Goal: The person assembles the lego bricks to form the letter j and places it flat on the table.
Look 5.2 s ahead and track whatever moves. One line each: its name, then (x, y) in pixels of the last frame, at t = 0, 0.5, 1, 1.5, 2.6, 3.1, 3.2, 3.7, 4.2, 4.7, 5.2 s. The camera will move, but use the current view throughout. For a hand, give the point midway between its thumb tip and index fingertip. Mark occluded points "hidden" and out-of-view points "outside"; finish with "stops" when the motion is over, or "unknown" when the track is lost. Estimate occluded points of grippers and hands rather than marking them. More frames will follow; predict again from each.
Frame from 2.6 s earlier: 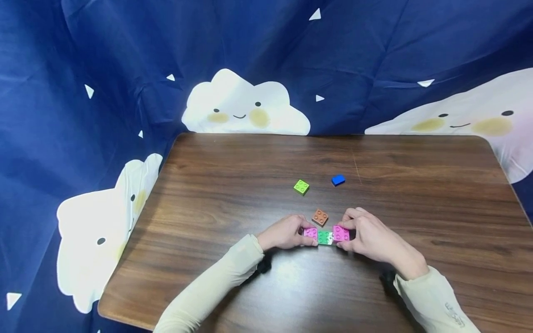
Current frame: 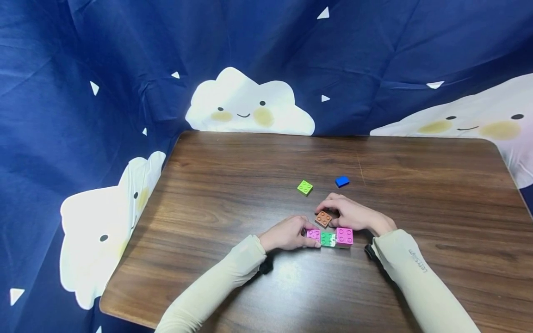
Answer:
brown lego brick: (323, 218) (324, 219) (326, 214) (329, 210) (341, 199) (348, 199) (349, 199) (357, 206) (358, 220) (353, 231) (350, 233)
right hand: (329, 217) (331, 218) (333, 215) (335, 212) (347, 201) (354, 201) (355, 202) (364, 209) (364, 223) (359, 234) (356, 237)

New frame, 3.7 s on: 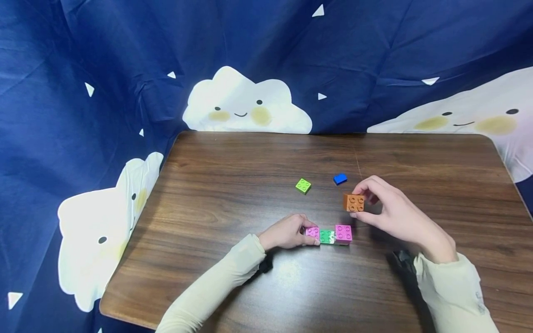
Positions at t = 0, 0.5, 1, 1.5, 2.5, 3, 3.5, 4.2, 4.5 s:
brown lego brick: (355, 203) (355, 218) (351, 228) (348, 230) stops
right hand: (361, 206) (362, 220) (357, 231) (354, 234) (351, 234) stops

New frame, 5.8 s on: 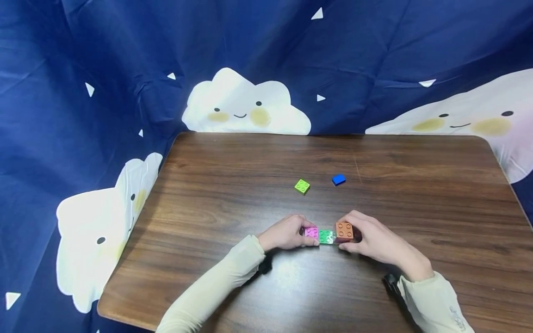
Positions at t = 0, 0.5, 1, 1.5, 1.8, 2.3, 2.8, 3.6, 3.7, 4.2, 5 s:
pink and green lego assembly: (327, 237) (327, 236) (325, 235) (321, 232) (319, 231) (319, 231) (318, 230) (318, 228) (318, 228) (318, 228) (321, 233)
brown lego brick: (344, 230) (344, 230) (342, 228) (336, 225) (335, 224) (334, 224) (334, 224) (333, 222) (333, 222) (333, 222) hidden
lime green lego brick: (302, 186) (302, 186) (302, 186) (302, 187) (303, 188) (303, 188) (300, 190) (304, 184) (305, 183) (319, 192) (332, 216)
left hand: (323, 237) (324, 237) (319, 217) (309, 187) (310, 186) (311, 187) (307, 191) (313, 184) (316, 184) (329, 193) (341, 218)

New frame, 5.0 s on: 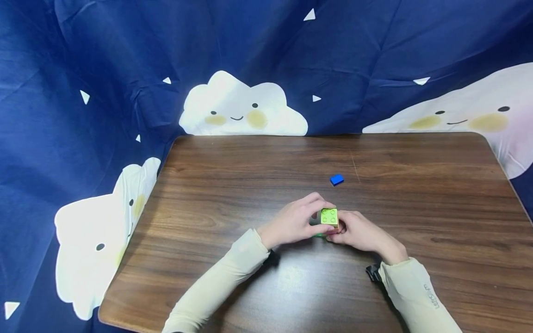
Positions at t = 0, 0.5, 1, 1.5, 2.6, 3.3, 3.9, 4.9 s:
left hand: (339, 218) (341, 222) (342, 222) (342, 221) (340, 226) (337, 228) (338, 227) (315, 226)

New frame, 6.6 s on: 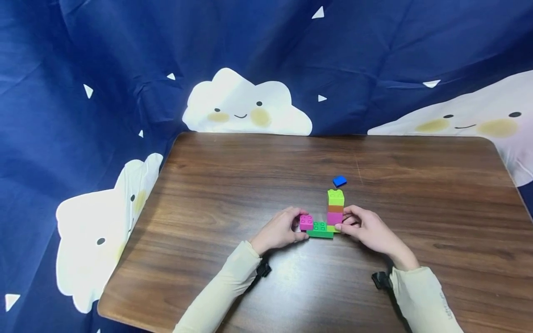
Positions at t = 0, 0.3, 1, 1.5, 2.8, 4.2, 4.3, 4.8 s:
right hand: (344, 220) (344, 220) (343, 225) (342, 227) (356, 208) (345, 179) stops

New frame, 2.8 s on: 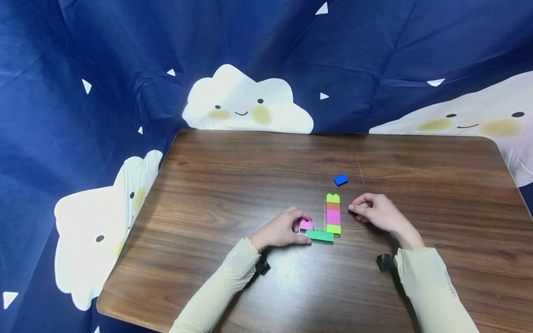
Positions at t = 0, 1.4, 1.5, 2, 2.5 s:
right hand: (357, 207) (346, 178) (346, 179) (343, 181) (340, 182)

